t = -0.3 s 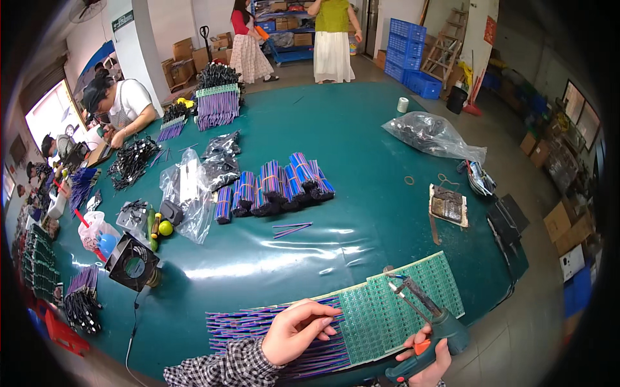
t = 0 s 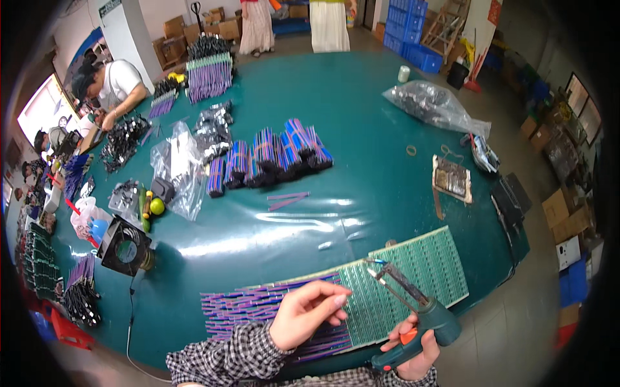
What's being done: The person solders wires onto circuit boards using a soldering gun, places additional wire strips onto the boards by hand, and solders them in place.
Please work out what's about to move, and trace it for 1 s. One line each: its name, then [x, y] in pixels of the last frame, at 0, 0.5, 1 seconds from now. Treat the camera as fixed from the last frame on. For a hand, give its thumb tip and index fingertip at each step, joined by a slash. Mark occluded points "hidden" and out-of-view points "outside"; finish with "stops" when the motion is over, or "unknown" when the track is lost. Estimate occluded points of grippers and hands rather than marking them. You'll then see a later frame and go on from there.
teal soldering gun with orange trigger: [434, 319] [423, 330] [424, 329]
left hand: [338, 299]/[347, 293] [334, 287]/[344, 283] [334, 284]/[345, 285]
right hand: [436, 328]/[411, 316] [420, 344]/[396, 329] [419, 343]/[395, 329]

